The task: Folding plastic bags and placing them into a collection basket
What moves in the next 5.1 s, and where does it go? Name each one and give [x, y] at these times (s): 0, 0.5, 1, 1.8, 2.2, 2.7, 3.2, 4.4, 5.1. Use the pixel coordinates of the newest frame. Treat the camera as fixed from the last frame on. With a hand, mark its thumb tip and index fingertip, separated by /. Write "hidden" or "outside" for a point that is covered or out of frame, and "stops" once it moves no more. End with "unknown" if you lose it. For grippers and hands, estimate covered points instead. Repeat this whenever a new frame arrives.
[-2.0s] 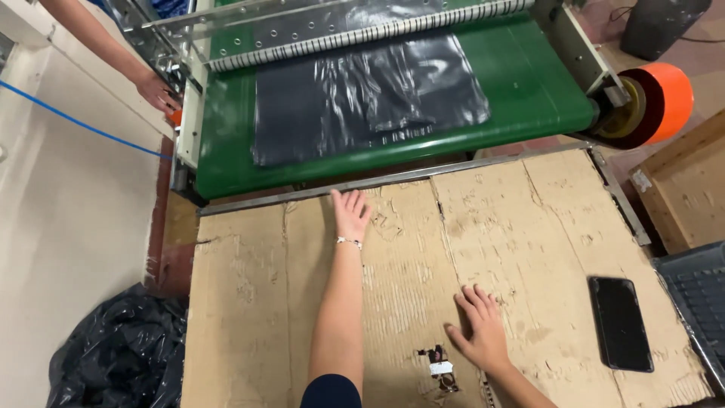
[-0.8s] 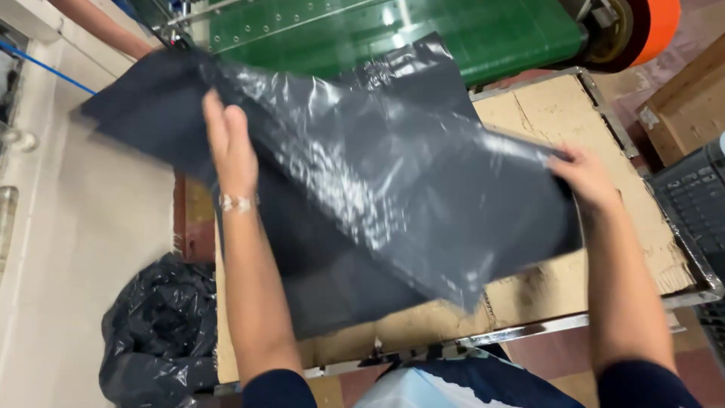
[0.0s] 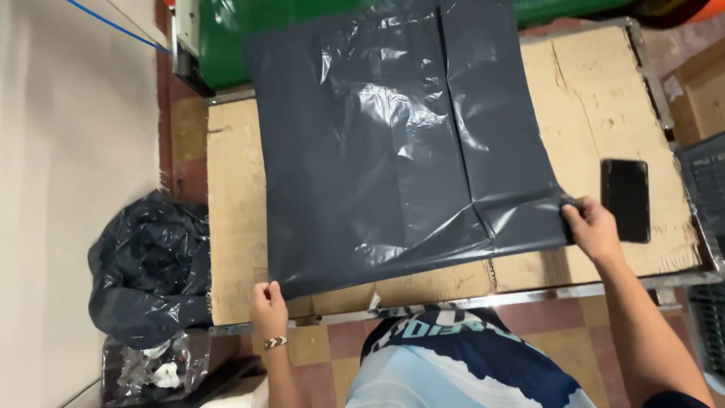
black plastic bag stack: [402, 147] [407, 159] [402, 167] [408, 169] [401, 172] [399, 178] [417, 195] [419, 189] [426, 208]
left hand: [274, 283]/[274, 290] [286, 292]/[278, 306] [280, 289]/[272, 302] [370, 220]/[357, 192] [378, 162]/[365, 132] [370, 120]/[368, 112] [217, 152]/[258, 141] [260, 189]/[264, 189] [404, 258]/[387, 227]
right hand: [566, 207]/[572, 219] [575, 232]/[594, 244] [577, 247]/[588, 239] [427, 215]/[425, 183] [408, 155]/[407, 125] [490, 45]/[509, 33] [531, 122]/[521, 112] [570, 142]/[568, 145] [410, 263]/[415, 215]

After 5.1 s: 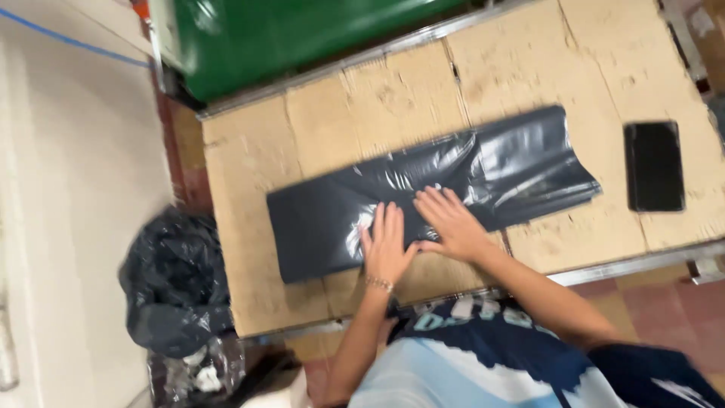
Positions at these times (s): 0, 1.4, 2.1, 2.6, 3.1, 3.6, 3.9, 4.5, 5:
black plastic bag stack: [428, 193] [442, 222] [476, 183] [585, 190] outside outside outside outside hidden
left hand: [412, 245]/[391, 215] [403, 208]/[409, 223] [427, 166]/[411, 165] [571, 177]/[572, 162] outside [661, 126]/[656, 130] [553, 162]/[549, 160] [494, 194]/[491, 197] [412, 238]/[408, 262]
right hand: [419, 251]/[419, 201] [423, 265]/[419, 261] [491, 243]/[492, 237] [597, 208]/[605, 179] outside outside outside outside [491, 174]/[502, 150]

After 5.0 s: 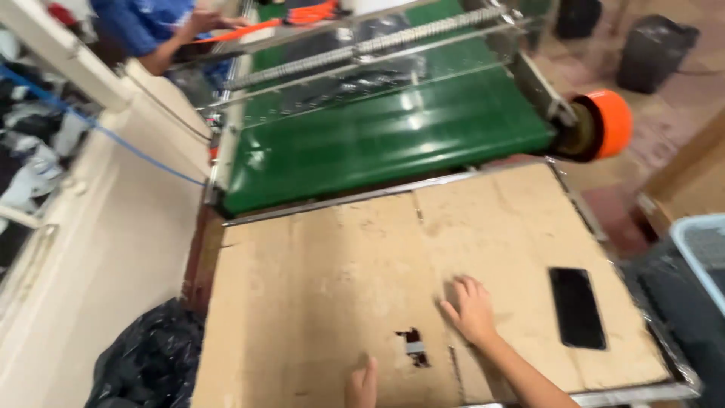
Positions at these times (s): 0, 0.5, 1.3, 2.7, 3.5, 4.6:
left hand: [373, 355]/[367, 382] [330, 333]/[328, 342] [327, 320]/[324, 329] stops

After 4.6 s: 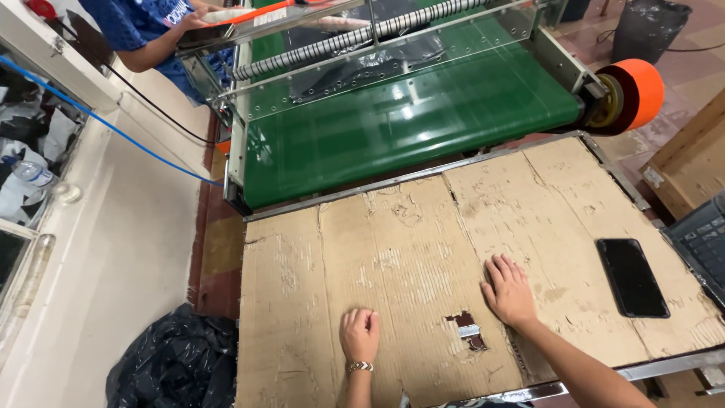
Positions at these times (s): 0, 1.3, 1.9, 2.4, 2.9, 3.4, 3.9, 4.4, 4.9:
black plastic bag stack: [362, 48] [362, 48] [395, 118] [412, 227] [429, 318] [446, 335] [465, 344] [489, 357] [524, 401]
left hand: [373, 312]/[371, 322] [383, 197]/[389, 203] [374, 191]/[383, 192] [410, 351]/[396, 330] [449, 378]/[432, 365] outside outside outside outside
right hand: [481, 282]/[487, 260] [483, 287]/[489, 267] [515, 264]/[512, 261] [573, 221]/[532, 224] [594, 257]/[566, 280] [605, 278]/[596, 303] [594, 304]/[586, 306] [587, 354]/[577, 341] outside/[709, 284]

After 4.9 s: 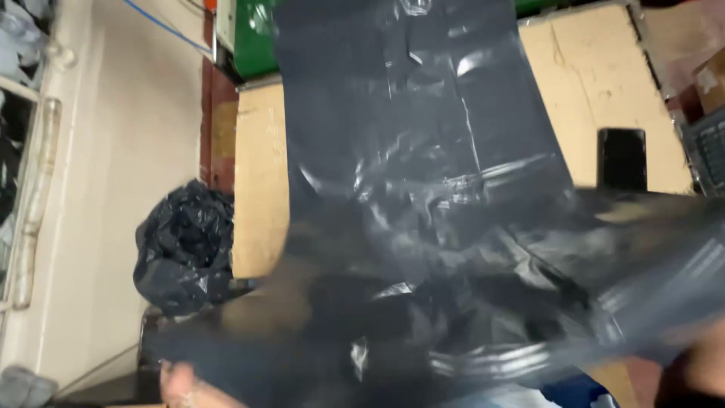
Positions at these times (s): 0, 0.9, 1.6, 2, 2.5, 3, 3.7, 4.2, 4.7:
black plastic bag stack: [425, 215] [398, 96] [391, 108] [405, 120] [392, 136] [414, 134] [404, 140] [411, 132] [408, 130]
left hand: [218, 295]/[216, 283] [284, 206]/[284, 211] [331, 201]/[307, 182] [351, 143]/[330, 123] [357, 96]/[354, 88] [278, 96]/[316, 106] [320, 107]/[308, 90] [352, 128]/[336, 103] [272, 114]/[275, 115]
right hand: [704, 183]/[692, 173] [552, 142]/[563, 148] [478, 184]/[494, 152] [443, 126]/[462, 97] [484, 35]/[515, 20] [505, 63]/[501, 65] [484, 79]/[468, 66] [428, 98]/[438, 68] [537, 77]/[542, 71]

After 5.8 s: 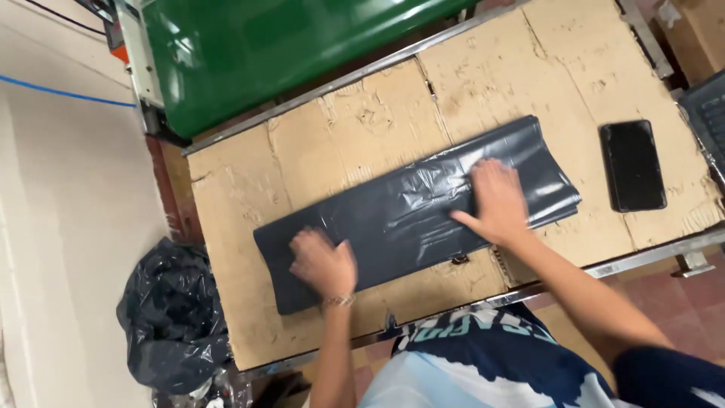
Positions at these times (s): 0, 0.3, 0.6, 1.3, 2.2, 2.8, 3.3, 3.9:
black plastic bag stack: [413, 215] [413, 217] [411, 221] [453, 223] [505, 192] outside outside outside
left hand: [345, 244]/[313, 230] [394, 220]/[368, 188] [348, 289]/[320, 255] [378, 204]/[400, 227] [493, 168]/[489, 159] outside outside outside
right hand: [449, 212]/[470, 165] [419, 199]/[435, 152] [446, 197]/[456, 176] [455, 264]/[440, 257] [548, 228]/[538, 214] outside outside outside

